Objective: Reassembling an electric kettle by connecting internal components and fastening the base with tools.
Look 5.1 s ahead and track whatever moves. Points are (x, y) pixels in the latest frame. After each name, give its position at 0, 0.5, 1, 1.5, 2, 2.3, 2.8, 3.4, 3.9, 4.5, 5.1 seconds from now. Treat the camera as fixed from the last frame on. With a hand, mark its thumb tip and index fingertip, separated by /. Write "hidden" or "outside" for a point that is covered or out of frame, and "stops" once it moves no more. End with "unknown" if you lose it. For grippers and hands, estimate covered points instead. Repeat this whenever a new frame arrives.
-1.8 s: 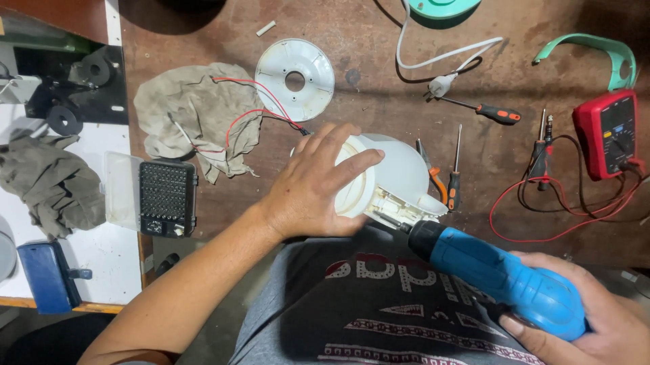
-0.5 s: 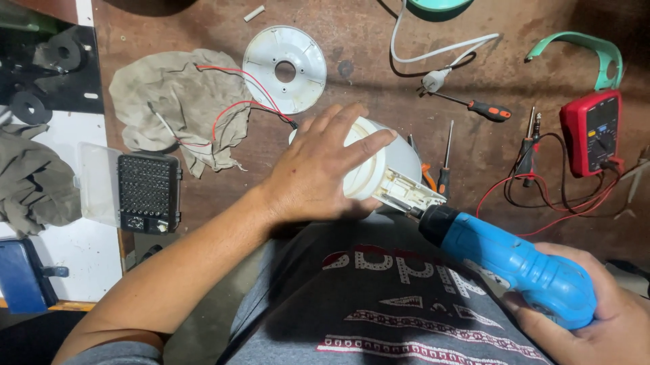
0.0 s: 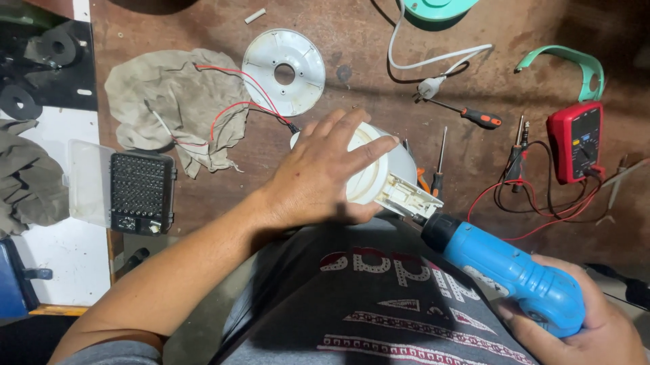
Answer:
white electric kettle: (378, 170) (380, 177) (363, 183) (359, 170) (364, 169) (369, 168) (371, 162) (365, 175) (368, 177) (372, 177) (363, 178)
blue cordless screwdriver: (503, 269) (503, 279) (522, 246) (472, 161) (477, 165) stops
orange-handled needle-nose pliers: (420, 176) (420, 176) (420, 176) (420, 176) (420, 176) (420, 176) (420, 176) (482, 201) (455, 209) (448, 209) (449, 241)
left hand: (372, 212)/(393, 140) (378, 220)/(399, 150) (394, 220)/(389, 170) (396, 181)/(364, 138) (391, 175)/(360, 132) (395, 176)/(364, 130) (406, 169)/(365, 129) (418, 202)/(372, 137) (416, 214)/(373, 141) (416, 215)/(371, 141) (402, 210)/(400, 215)
right hand: (497, 314)/(520, 272) (496, 321)/(520, 279) (520, 277)/(515, 249) (476, 176)/(477, 177) (516, 151)/(524, 151) (523, 146)/(530, 154) (410, 203)/(429, 189) (493, 225)/(484, 196) (467, 231)/(483, 246) (458, 231)/(474, 244) (456, 258)/(433, 243)

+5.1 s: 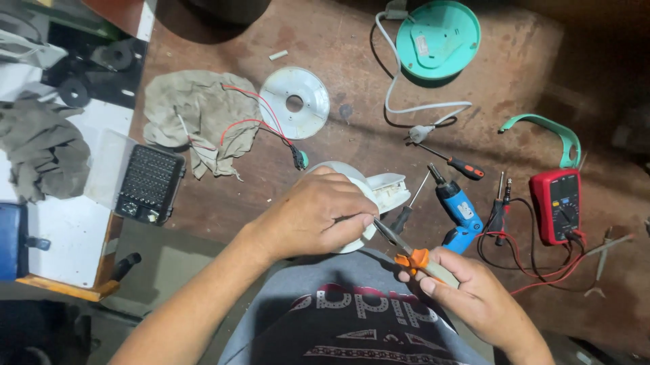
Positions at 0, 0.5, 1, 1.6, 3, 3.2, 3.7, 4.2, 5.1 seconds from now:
white electric kettle: (347, 193) (344, 210) (344, 210) (356, 210) (353, 220) (350, 222) (345, 216) (344, 215) (330, 219)
orange-handled needle-nose pliers: (414, 260) (452, 259) (455, 278) (431, 262) (462, 284) (460, 280) (461, 286) (458, 272) (445, 240)
left hand: (370, 215)/(369, 222) (350, 143)/(346, 143) (361, 59)/(368, 58) (374, 244)/(369, 180) (424, 278)/(414, 253) (421, 276)/(413, 248) (419, 270)/(407, 240) (418, 272)/(412, 236) (367, 121)/(364, 124)
right hand: (421, 279)/(404, 265) (455, 282)/(437, 263) (455, 298)/(444, 295) (437, 290)/(425, 274) (474, 313)/(496, 323) (461, 303)/(485, 312) (464, 313)/(478, 324) (458, 294)/(479, 297) (448, 260)/(428, 237)

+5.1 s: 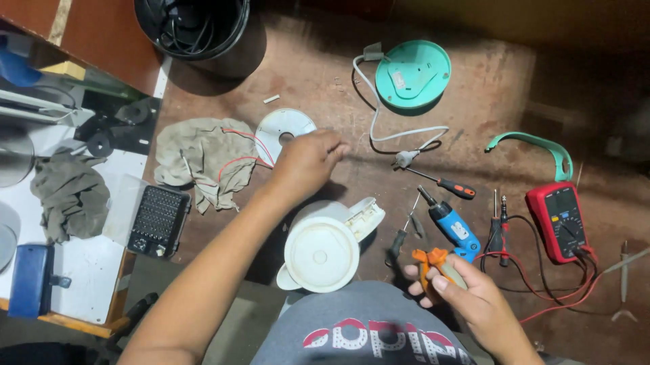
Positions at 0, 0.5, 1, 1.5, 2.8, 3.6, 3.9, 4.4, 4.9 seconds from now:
white electric kettle: (323, 247) (323, 247) (331, 232) (332, 252) (326, 267) (332, 255) (338, 253) (346, 259) (354, 263)
orange-handled needle-nose pliers: (433, 259) (432, 282) (415, 242) stops
left hand: (347, 149)/(346, 152) (346, 99)/(345, 82) (363, 273)/(341, 206) (332, 320)/(320, 255) (330, 360)/(273, 273) (312, 315)/(298, 278) (308, 312)/(297, 272) (312, 320)/(305, 286) (313, 303)/(323, 256)
right hand: (437, 278)/(418, 257) (432, 297)/(422, 295) (410, 275)/(421, 258) (379, 283)/(385, 224) (346, 317)/(356, 298) (370, 253)/(371, 241) (373, 254)/(371, 234) (396, 274)/(383, 229) (344, 280)/(351, 237)

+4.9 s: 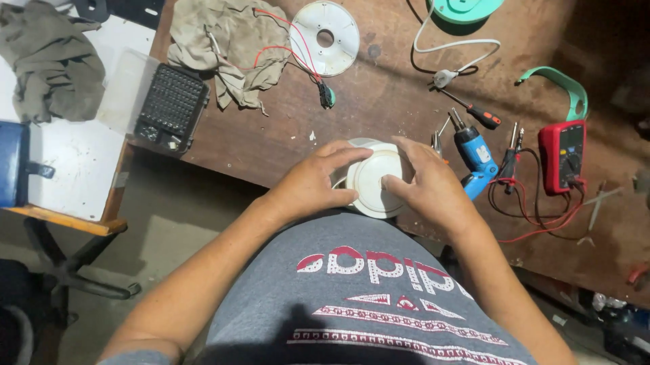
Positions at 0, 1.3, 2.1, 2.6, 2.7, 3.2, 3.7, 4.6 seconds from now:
white electric kettle: (376, 178) (415, 128) (417, 144) (417, 138) (416, 138) (423, 141) (416, 144) (440, 123)
thin black-handled screwdriver: (444, 127) (416, 159) (469, 204) (499, 192) (487, 202) (452, 215) (485, 201) (482, 213)
left hand: (356, 196)/(370, 151) (405, 170)/(426, 96) (416, 191)/(443, 123) (419, 190)/(448, 120) (424, 183)/(447, 123) (432, 173)/(448, 128) (417, 143)/(440, 108) (415, 122)/(418, 104)
right hand: (384, 180)/(392, 140) (413, 177)/(418, 170) (461, 247)/(460, 214) (508, 215)/(487, 204) (493, 225)/(476, 210) (454, 229)/(445, 210) (477, 220)/(470, 200) (469, 239)/(466, 215)

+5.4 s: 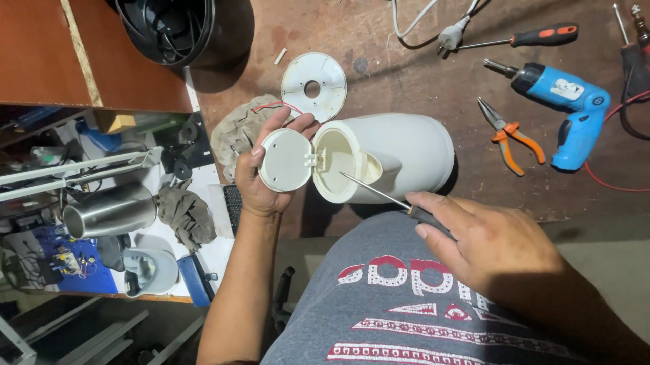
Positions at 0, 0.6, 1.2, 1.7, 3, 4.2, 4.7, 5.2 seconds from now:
white electric kettle: (378, 158) (374, 151) (391, 155) (407, 142) (413, 170) (423, 180) (420, 183) (415, 170)
thin black-handled screwdriver: (409, 209) (461, 142) (440, 106) stops
left hand: (260, 151)/(288, 111) (251, 145)/(277, 108) (339, 138)/(347, 96) (374, 109)/(385, 73) (416, 110)/(411, 115) (464, 144)/(461, 159) (472, 173)/(462, 174) (461, 189)/(447, 196)
right hand: (424, 236)/(413, 196) (469, 162)/(468, 134) (421, 199)/(415, 135) (437, 162)/(443, 113) (458, 194)/(460, 193) (464, 144)/(462, 142) (471, 157)/(466, 153) (472, 167)/(466, 159)

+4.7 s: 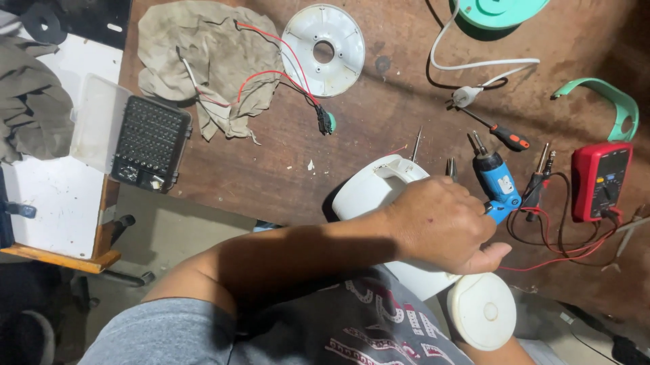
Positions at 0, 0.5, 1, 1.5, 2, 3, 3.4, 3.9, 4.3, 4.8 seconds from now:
white electric kettle: (391, 211) (397, 199) (435, 248) (428, 248) (429, 241) (445, 248) (448, 243) (444, 230) (436, 230) (424, 237)
left hand: (504, 248)/(468, 235) (493, 259)/(460, 253) (449, 256)/(419, 251) (431, 237)/(405, 236) (435, 246)/(408, 241) (470, 283)/(458, 256) (463, 280)/(472, 249) (476, 273)/(471, 235) (473, 269)/(465, 231) (461, 288)/(453, 249)
right hand: (424, 202)/(418, 196) (424, 212)/(418, 202) (452, 284)/(449, 264) outside/(508, 283) (477, 280)/(489, 252) (504, 252)/(505, 221) (524, 249)/(536, 212) (469, 261)/(505, 204) (465, 260)/(496, 198) (454, 282)/(491, 207)

